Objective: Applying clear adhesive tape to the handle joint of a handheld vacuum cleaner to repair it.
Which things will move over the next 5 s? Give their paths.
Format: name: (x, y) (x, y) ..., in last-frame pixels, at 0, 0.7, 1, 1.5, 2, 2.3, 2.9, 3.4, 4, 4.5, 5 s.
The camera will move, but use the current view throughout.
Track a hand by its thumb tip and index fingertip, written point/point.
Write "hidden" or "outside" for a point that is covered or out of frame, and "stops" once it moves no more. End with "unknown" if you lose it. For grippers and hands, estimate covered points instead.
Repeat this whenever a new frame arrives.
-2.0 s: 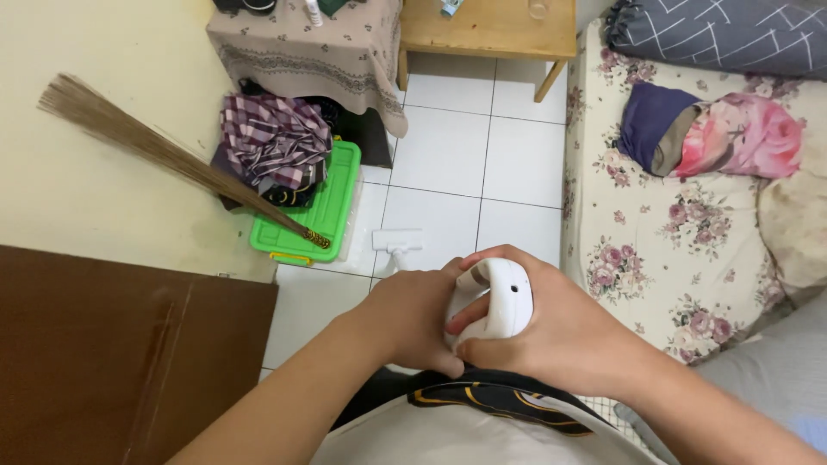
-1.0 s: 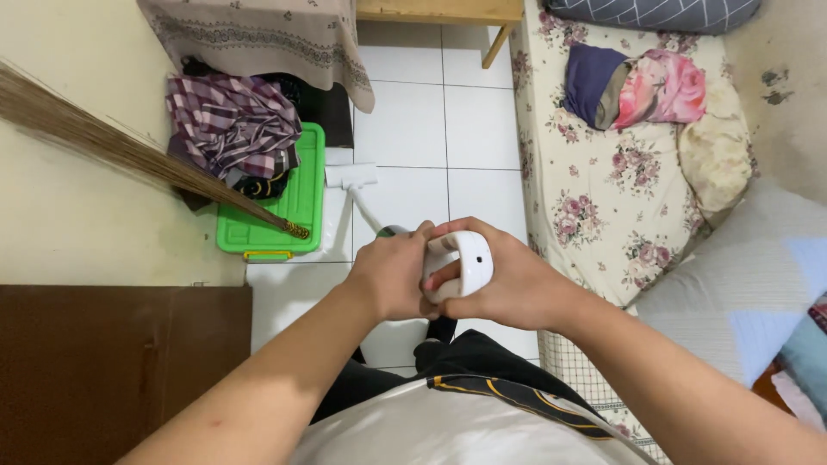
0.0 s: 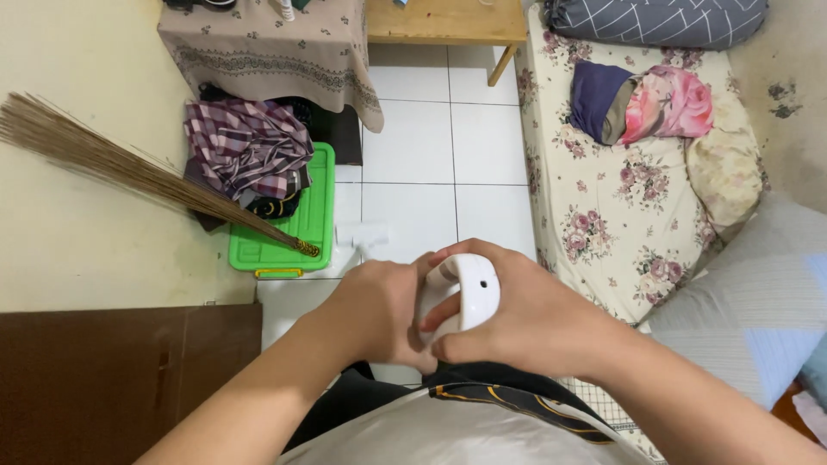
white stick vacuum cleaner: (445, 287) (447, 284) (444, 293) (454, 288) (447, 276) (450, 290) (456, 283) (448, 276) (454, 267) (467, 245) (471, 256)
left hand: (423, 368)/(428, 272) (426, 386)/(425, 305) (423, 383)/(435, 296) (438, 378)/(440, 291) (431, 338)/(435, 269) (424, 371)/(431, 283) (430, 361)/(426, 283) (428, 343)/(438, 280) (438, 325)/(447, 261) (498, 310)/(486, 236) (487, 327)/(489, 254)
right hand: (444, 349)/(426, 274) (445, 354)/(426, 283) (439, 355)/(427, 285) (454, 342)/(453, 263) (439, 301)/(452, 257) (436, 352)/(450, 258) (453, 338)/(448, 269) (448, 327)/(447, 262) (433, 295)/(442, 266) (479, 218)/(473, 219) (494, 208)/(481, 219)

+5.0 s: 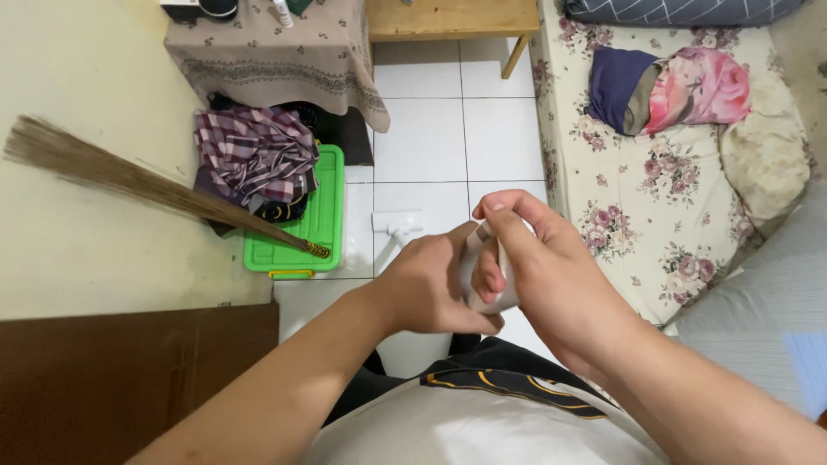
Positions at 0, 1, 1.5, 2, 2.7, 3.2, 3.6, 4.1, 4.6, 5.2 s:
white stick vacuum cleaner: (470, 261) (450, 287) (457, 354) (448, 356) (443, 343) (473, 360) (470, 302) (506, 337) (526, 338) (545, 327)
left hand: (490, 333)/(493, 257) (464, 342)/(466, 274) (483, 436)/(478, 335) (471, 425)/(466, 331) (475, 408)/(460, 323) (498, 432)/(492, 325) (501, 372)/(470, 268) (538, 402)/(513, 293) (518, 317)/(507, 294) (530, 296)/(535, 300)
right hand: (489, 212)/(478, 223) (461, 247)/(452, 271) (474, 302)/(461, 329) (453, 298)/(450, 314) (452, 310)/(442, 340) (489, 311)/(473, 340) (493, 258)/(481, 284) (540, 297)/(529, 292) (566, 295)/(549, 284) (583, 295)/(563, 296)

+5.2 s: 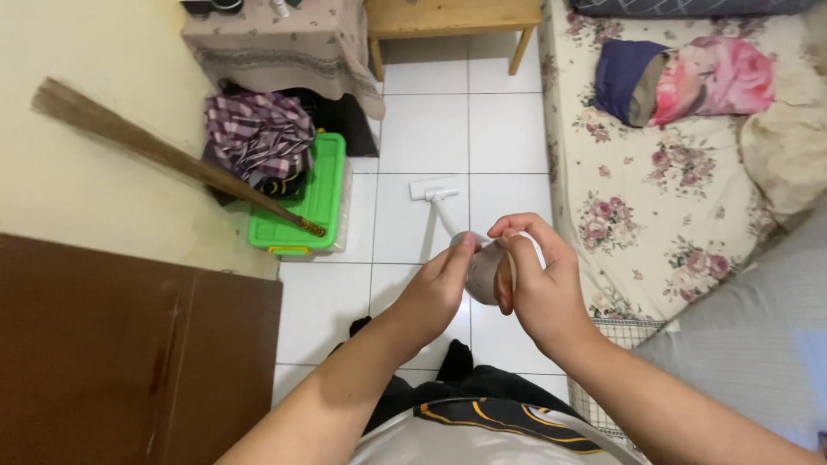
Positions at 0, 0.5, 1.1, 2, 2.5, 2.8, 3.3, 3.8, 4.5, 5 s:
white stick vacuum cleaner: (482, 271) (483, 287) (430, 276) (427, 261) (452, 270) (478, 273) (536, 289) (544, 291) (476, 295) (437, 283)
left hand: (466, 240)/(487, 255) (476, 229)/(491, 255) (442, 205)/(447, 259) (416, 292)/(445, 247) (439, 298)/(464, 261) (467, 303)/(480, 257) (539, 325)/(526, 273) (544, 316)/(540, 296) (471, 279)/(492, 273) (422, 295)/(446, 261)
right hand: (509, 235)/(493, 237) (514, 251)/(495, 258) (466, 221)/(448, 233) (450, 242)/(437, 250) (476, 230)/(462, 242) (505, 234)/(489, 248) (565, 252)/(549, 267) (576, 237)/(555, 253) (493, 249)/(482, 261) (451, 251)/(444, 263)

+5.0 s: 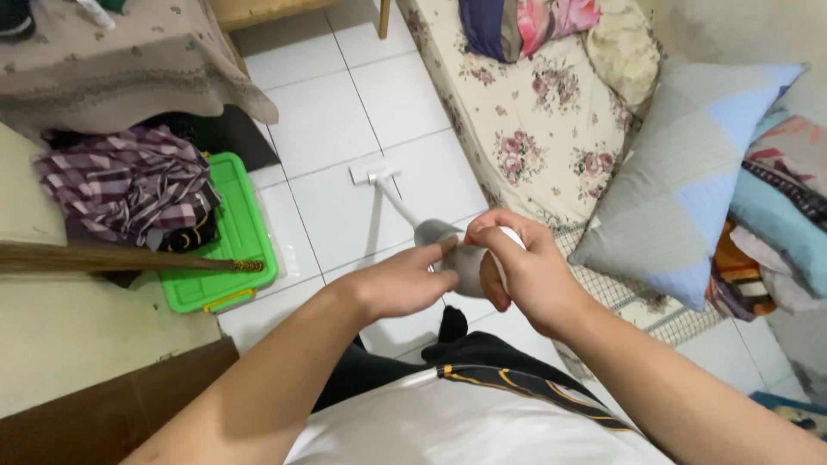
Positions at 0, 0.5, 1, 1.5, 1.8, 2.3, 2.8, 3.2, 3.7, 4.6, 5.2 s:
white stick vacuum cleaner: (465, 264) (494, 296) (546, 279) (562, 265) (603, 283) (552, 259) (489, 270) (459, 275) (410, 269) (369, 273) (351, 261)
left hand: (453, 280)/(451, 239) (471, 313)/(479, 273) (522, 289)/(525, 264) (539, 272)/(536, 251) (570, 278)/(571, 288) (515, 263)/(515, 260) (474, 257)/(480, 248) (434, 243)/(437, 235) (399, 237)/(418, 235) (369, 309)/(374, 240) (379, 312)/(358, 227)
right hand: (480, 227)/(472, 242) (514, 239)/(503, 257) (562, 229)/(552, 247) (577, 237)/(577, 253) (618, 250)/(614, 271) (563, 228)/(556, 241) (488, 241)/(486, 252) (469, 216)/(464, 233) (414, 221)/(407, 235) (376, 228)/(373, 247) (360, 218)/(356, 226)

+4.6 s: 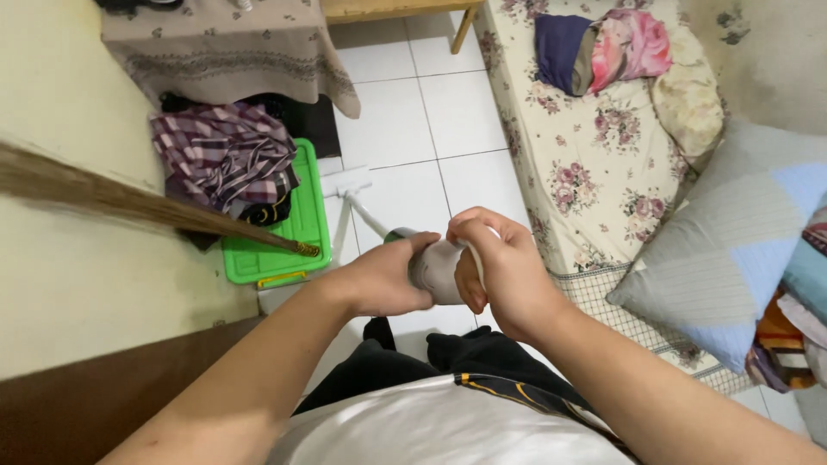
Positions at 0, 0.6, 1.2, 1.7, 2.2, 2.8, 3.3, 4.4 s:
white stick vacuum cleaner: (437, 269) (418, 255) (426, 269) (445, 306) (513, 332) (541, 375) (552, 399) outside
left hand: (430, 303)/(435, 241) (437, 308)/(420, 226) (438, 327)/(429, 249) (460, 376)/(442, 314) (526, 392)/(492, 331) (550, 430)/(522, 367) outside/(538, 388) outside/(494, 455)
right hand: (459, 225)/(453, 243) (440, 215)/(432, 223) (438, 218)/(429, 237) (453, 239)/(441, 266) (536, 285)/(508, 300) (572, 334)/(539, 341) (574, 347)/(552, 360) (523, 459)/outside

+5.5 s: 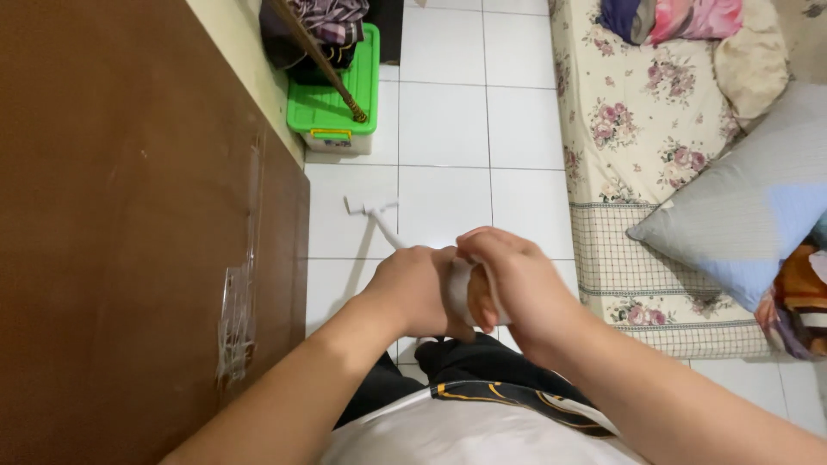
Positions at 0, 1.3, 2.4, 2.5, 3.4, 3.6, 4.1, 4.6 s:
white stick vacuum cleaner: (459, 284) (442, 255) (416, 259) (417, 260) (403, 270) (395, 271) (379, 268) (395, 271)
left hand: (466, 343)/(465, 284) (450, 322)/(438, 272) (436, 300)/(421, 233) (440, 305)/(423, 239) (422, 314)/(414, 242) (410, 319)/(410, 239) (393, 318)/(397, 239) (406, 325)/(408, 248)
right hand: (470, 242)/(457, 261) (451, 191)/(428, 214) (428, 197)/(417, 218) (424, 192)/(417, 216) (410, 205)/(430, 244) (402, 213)/(427, 253) (389, 221)/(386, 232) (398, 204)/(429, 251)

